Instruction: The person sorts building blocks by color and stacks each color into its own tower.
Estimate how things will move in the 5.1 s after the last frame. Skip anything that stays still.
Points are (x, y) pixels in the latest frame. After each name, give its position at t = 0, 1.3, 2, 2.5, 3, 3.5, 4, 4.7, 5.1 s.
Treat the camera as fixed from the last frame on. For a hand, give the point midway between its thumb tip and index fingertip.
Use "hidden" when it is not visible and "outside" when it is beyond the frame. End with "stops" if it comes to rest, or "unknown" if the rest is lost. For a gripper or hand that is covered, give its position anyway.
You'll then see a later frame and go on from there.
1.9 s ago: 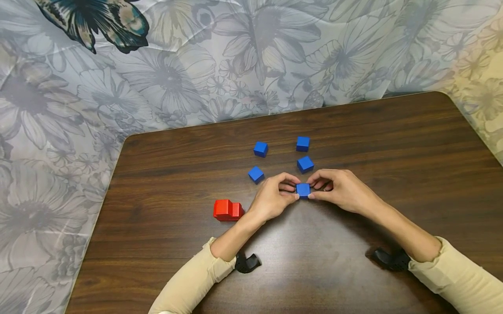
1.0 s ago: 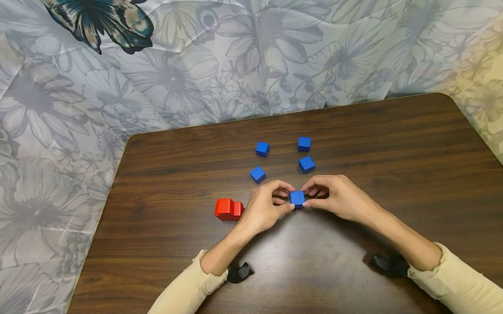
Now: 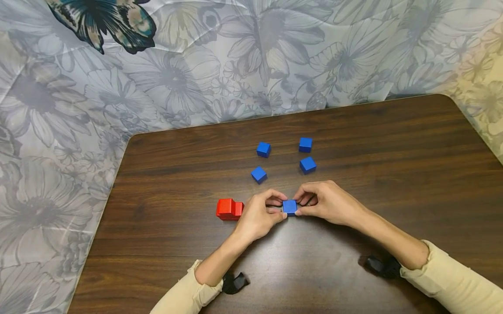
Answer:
blue block: (307, 165) (307, 165) (307, 165) (307, 165) (307, 165) (307, 164) (308, 165) (311, 171) (309, 180)
right hand: (302, 209) (312, 188) (317, 166) (318, 160) (317, 162) (318, 163) (318, 164) (321, 171) (320, 180)

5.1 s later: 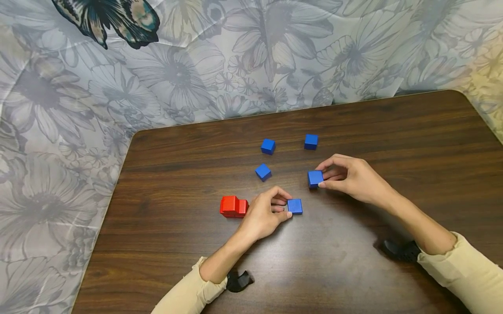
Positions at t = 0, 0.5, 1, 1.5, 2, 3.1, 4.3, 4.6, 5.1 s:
blue block: (315, 179) (314, 188) (311, 198) (310, 203) stops
right hand: (326, 179) (324, 189) (322, 199) (320, 205) (319, 207) (317, 194) (328, 150) (327, 145) (325, 139)

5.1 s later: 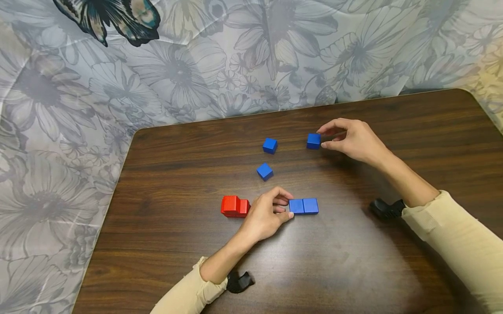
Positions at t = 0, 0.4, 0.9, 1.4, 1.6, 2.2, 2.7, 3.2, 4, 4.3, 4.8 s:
blue block: (314, 140) (313, 141) (314, 140) (314, 140) (314, 142) (318, 148) (317, 158) (313, 172) (306, 195) (303, 199) (299, 203)
right hand: (328, 139) (325, 138) (324, 139) (323, 140) (325, 140) (328, 146) (327, 157) (323, 172) (317, 195) (314, 200) (309, 203)

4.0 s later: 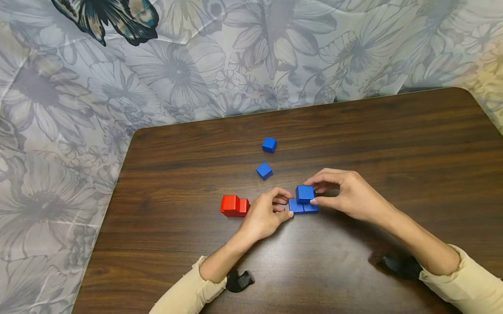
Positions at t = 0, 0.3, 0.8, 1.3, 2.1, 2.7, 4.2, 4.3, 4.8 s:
blue block: (305, 194) (302, 198) (298, 202) stops
right hand: (316, 194) (313, 199) (309, 202) (308, 203) unknown

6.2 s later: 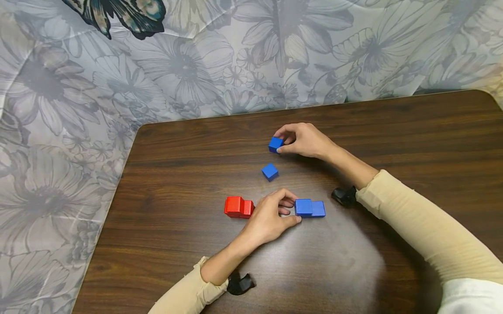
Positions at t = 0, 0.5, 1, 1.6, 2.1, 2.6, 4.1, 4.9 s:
blue block: (276, 145) (276, 144) (278, 143) (289, 141) (297, 143) (306, 148) (319, 182) (319, 197)
right hand: (283, 144) (284, 144) (288, 141) (298, 139) (307, 140) (316, 146) (331, 182) (331, 197)

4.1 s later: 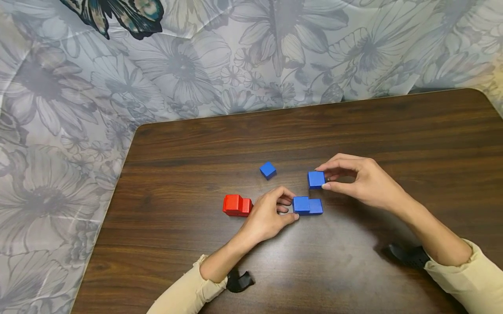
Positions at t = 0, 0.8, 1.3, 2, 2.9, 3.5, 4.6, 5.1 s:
blue block: (316, 180) (316, 195) (316, 198) (316, 203) stops
right hand: (328, 180) (328, 195) (327, 198) (326, 203) (325, 204) (326, 199) (313, 174) (301, 165)

